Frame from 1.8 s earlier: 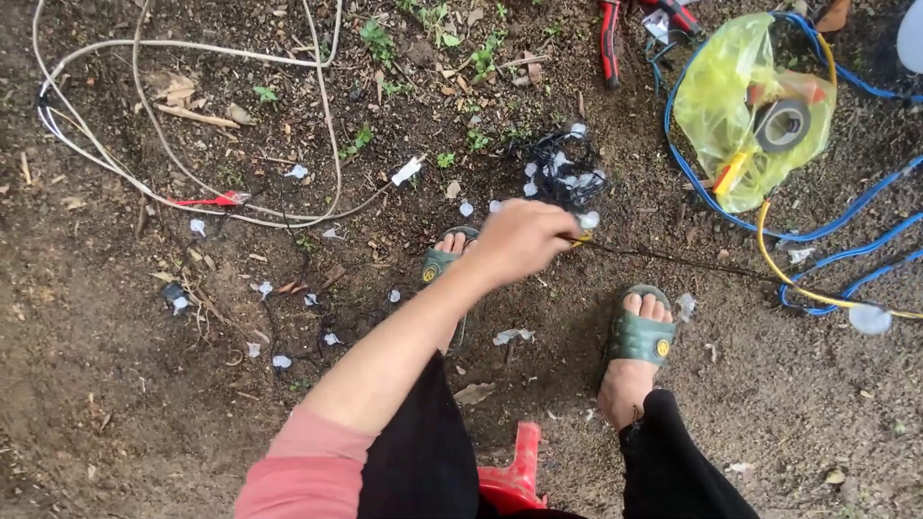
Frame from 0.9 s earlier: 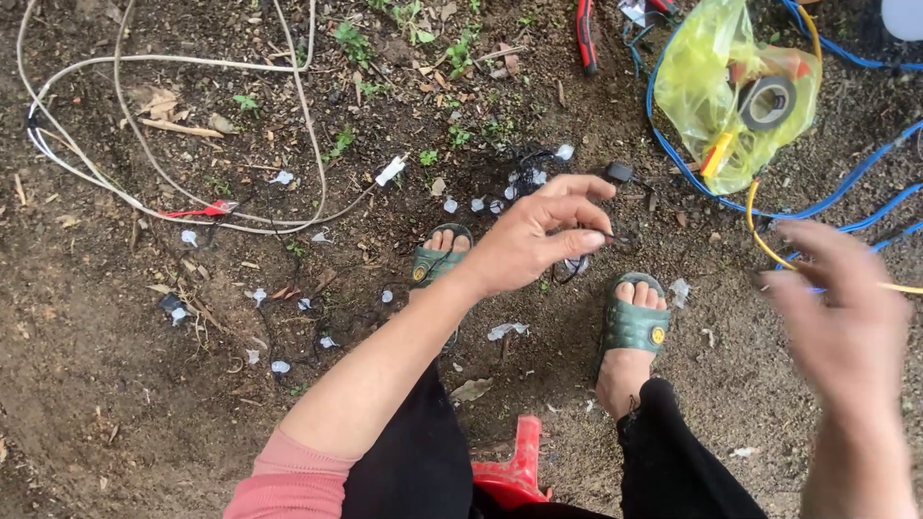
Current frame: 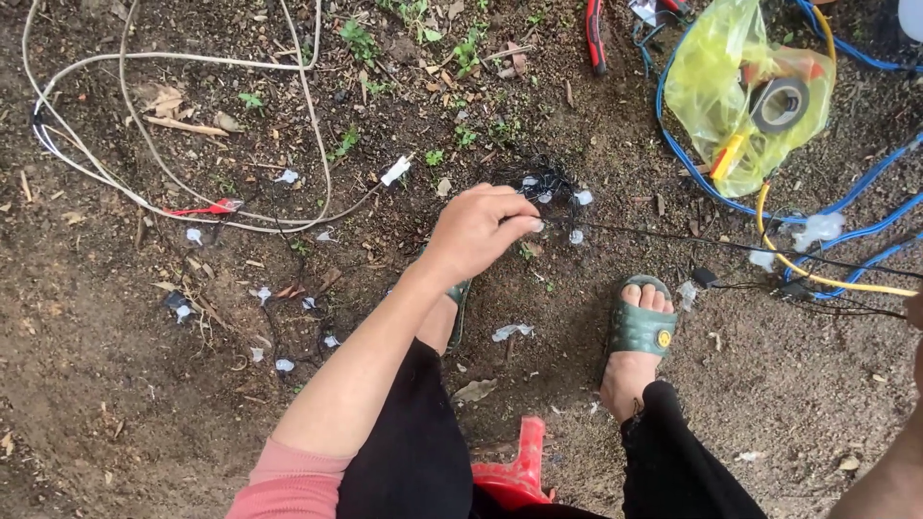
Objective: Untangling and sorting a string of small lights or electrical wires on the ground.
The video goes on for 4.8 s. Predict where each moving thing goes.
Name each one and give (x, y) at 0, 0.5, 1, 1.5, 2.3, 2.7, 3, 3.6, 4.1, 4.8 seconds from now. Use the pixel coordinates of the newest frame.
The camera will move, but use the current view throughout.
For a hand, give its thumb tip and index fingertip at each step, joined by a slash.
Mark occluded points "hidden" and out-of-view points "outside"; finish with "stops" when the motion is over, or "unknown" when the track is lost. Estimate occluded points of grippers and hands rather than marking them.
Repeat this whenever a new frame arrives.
black string lights with white bulbs: (548, 187) (556, 180) (557, 163) (563, 168) (569, 190) (564, 191) (563, 191) (565, 186) (565, 188) (559, 183)
yellow tape scrap: hidden (483, 161) (507, 182) (525, 215) (505, 221) (505, 221) (505, 221) hidden hidden (547, 140)
left hand: (538, 220)/(544, 224) (574, 270)/(588, 274) (610, 241)/(623, 246) (617, 272)/(641, 220) (617, 279)/(628, 283) (600, 281)/(625, 256) (584, 263)/(601, 245) (583, 246)/(566, 261) (495, 175)/(504, 180) (486, 156)/(490, 166)

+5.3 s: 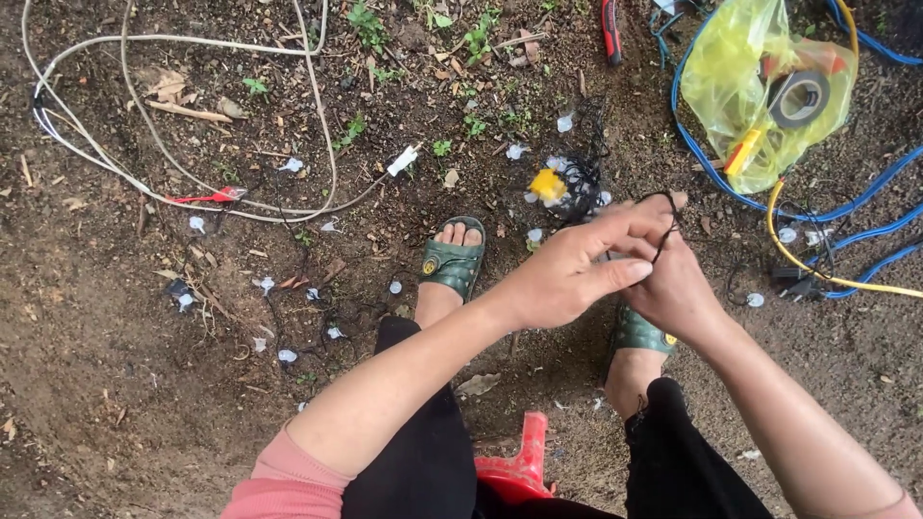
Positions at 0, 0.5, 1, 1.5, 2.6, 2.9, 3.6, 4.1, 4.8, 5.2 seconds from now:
black string lights with white bulbs: (574, 187) (638, 243) (630, 249) (593, 173) (564, 198) (567, 199) (569, 203) (572, 194) (551, 198) (551, 198)
yellow tape scrap: (548, 185) (614, 196) (587, 192) (560, 188) (569, 255) (570, 255) (544, 214) (535, 217) (531, 260) (545, 285)
left hand: (643, 266)/(668, 247) (607, 262)/(633, 201) (617, 246)/(627, 253) (533, 160)/(544, 169) (562, 270)/(588, 231) (568, 250)/(570, 257) (534, 222)/(540, 223) (539, 206)/(534, 213) (516, 274)/(530, 241) (490, 246)/(490, 236)
right hand: (616, 275)/(610, 233) (693, 273)/(661, 270) (714, 291)/(692, 283) (708, 279)/(704, 271) (663, 286)/(668, 313) (680, 270)/(670, 272) (660, 274)/(661, 251) (663, 270)/(673, 237) (631, 295)/(627, 267) (603, 296)/(601, 267)

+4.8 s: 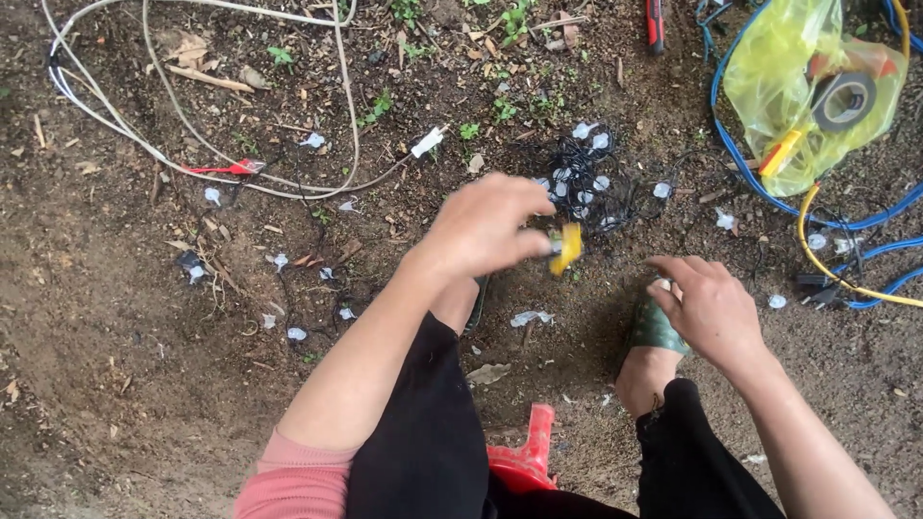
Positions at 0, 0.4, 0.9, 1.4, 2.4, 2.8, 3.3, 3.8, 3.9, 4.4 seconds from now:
black string lights with white bulbs: (580, 185) (580, 185) (581, 194) (575, 200) (750, 166) (757, 149) (666, 215) (583, 192) (583, 183) (600, 203)
yellow tape scrap: (568, 248) (590, 272) stops
left hand: (541, 264)/(557, 231) (510, 234)/(510, 224) (514, 252)/(517, 224) (552, 259)/(552, 200) (472, 173)/(486, 185) (481, 223)/(500, 231) (622, 274)/(634, 248) (587, 219)/(585, 204) (588, 225)/(585, 209) (584, 235)/(602, 221)
right hand: (652, 293)/(650, 264) (622, 292)/(622, 262) (609, 257)/(602, 250) (614, 239)/(619, 248) (922, 183)/(896, 202) (890, 164)/(845, 156) (810, 171)/(772, 168) (640, 226)/(641, 195) (614, 227)/(633, 187) (636, 240)/(640, 230)

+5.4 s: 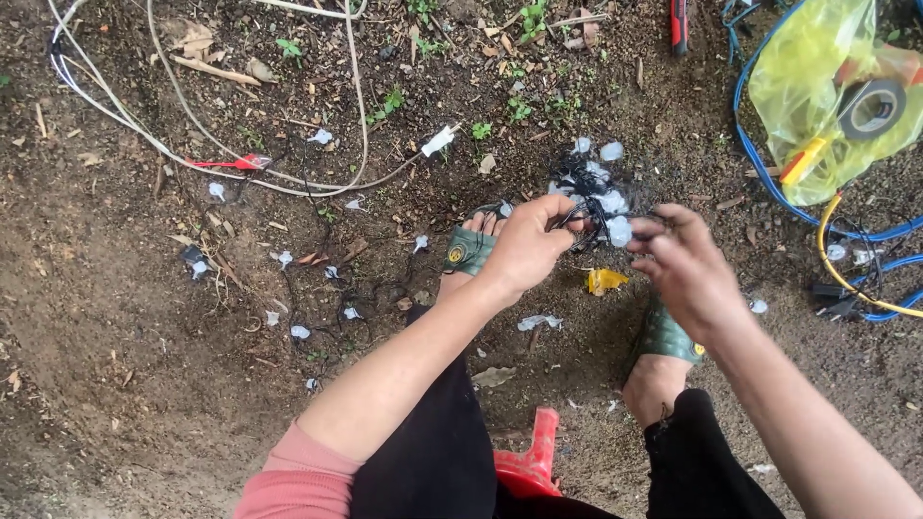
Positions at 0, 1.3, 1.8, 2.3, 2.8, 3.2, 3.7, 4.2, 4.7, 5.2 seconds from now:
black string lights with white bulbs: (596, 199) (604, 200) (601, 197) (598, 202) (590, 199) (605, 209) (615, 236) (630, 194) (648, 226) (644, 230)
left hand: (563, 241)/(583, 225) (581, 245)/(578, 236) (568, 233)/(570, 224) (569, 231)/(568, 223) (520, 195)/(522, 199) (588, 239)/(583, 246) (602, 251)/(606, 237) (592, 229)/(594, 220) (627, 256)/(636, 229) (627, 261)/(635, 220)
right hand: (667, 238)/(669, 207) (717, 207)/(712, 214) (764, 190)/(779, 172) (622, 265)/(637, 257) (687, 265)/(706, 250) (607, 252)/(608, 212) (630, 245)/(623, 252) (723, 210)/(726, 214) (701, 245)/(699, 246) (717, 239)/(722, 241)

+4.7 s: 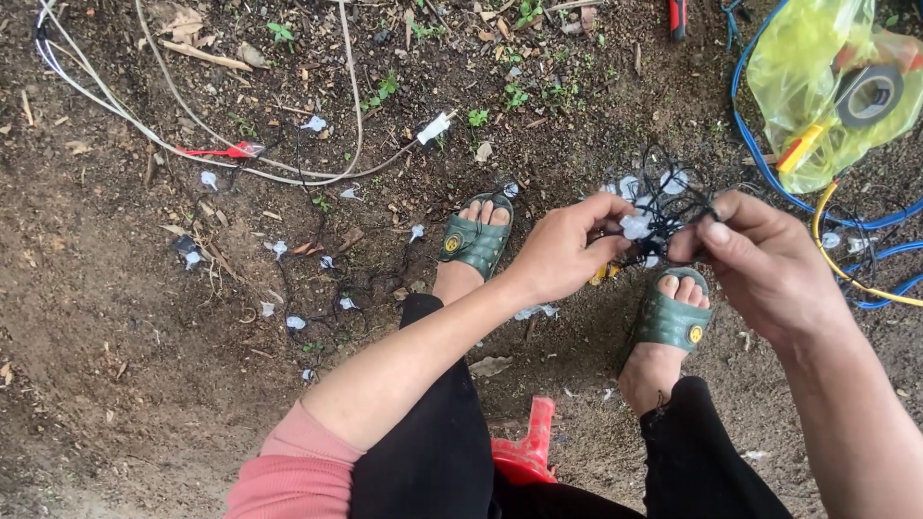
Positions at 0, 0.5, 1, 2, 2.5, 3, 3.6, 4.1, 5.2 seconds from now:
black string lights with white bulbs: (649, 213) (644, 218) (636, 236) (608, 206) (566, 192) (601, 221) (614, 211) (597, 194) (581, 162)
left hand: (627, 244)/(636, 217) (627, 249)/(636, 208) (600, 222)/(609, 242) (571, 224)/(568, 232) (577, 274)/(580, 280) (575, 235)/(590, 223) (566, 214)/(566, 215) (540, 190)/(548, 191) (519, 174)/(523, 180)
right hand: (702, 232)/(700, 233) (718, 226)/(722, 229) (693, 223)/(675, 218) (717, 211)/(716, 191) (585, 232)/(577, 221) (613, 241)/(604, 248) (667, 219)/(660, 206) (690, 225)/(676, 221) (724, 205)/(714, 196)

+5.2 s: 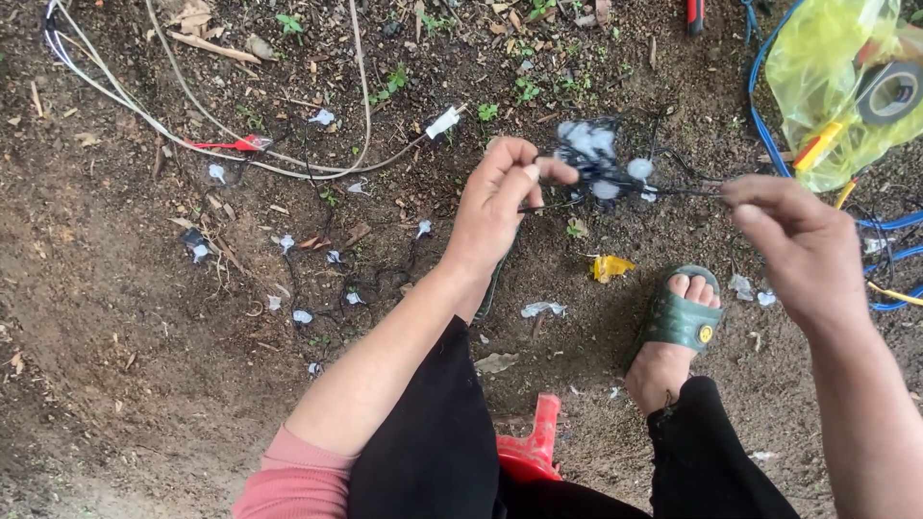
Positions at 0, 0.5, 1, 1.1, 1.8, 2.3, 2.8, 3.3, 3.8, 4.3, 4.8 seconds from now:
black string lights with white bulbs: (594, 159) (582, 186) (525, 177) (522, 178) (710, 197) (585, 212) (602, 214) (593, 212) (582, 200) (583, 243) (648, 249)
left hand: (531, 171)/(535, 177) (543, 186)/(552, 186) (477, 221)/(479, 173) (499, 234)/(512, 188) (421, 323)/(426, 313) (380, 346)/(384, 336) (589, 275)/(588, 226) (577, 231)/(581, 238) (559, 234)/(564, 221) (562, 269)/(572, 266) (589, 251)/(587, 237)
right hand: (741, 204)/(730, 195) (606, 211)/(610, 201) (652, 222)/(643, 208) (559, 250)/(555, 209) (759, 255)/(786, 236) (667, 234)/(663, 237) (643, 258)/(640, 264) (656, 260)/(649, 252) (615, 359)/(585, 313) (609, 279)/(601, 244) (699, 245)/(688, 232)

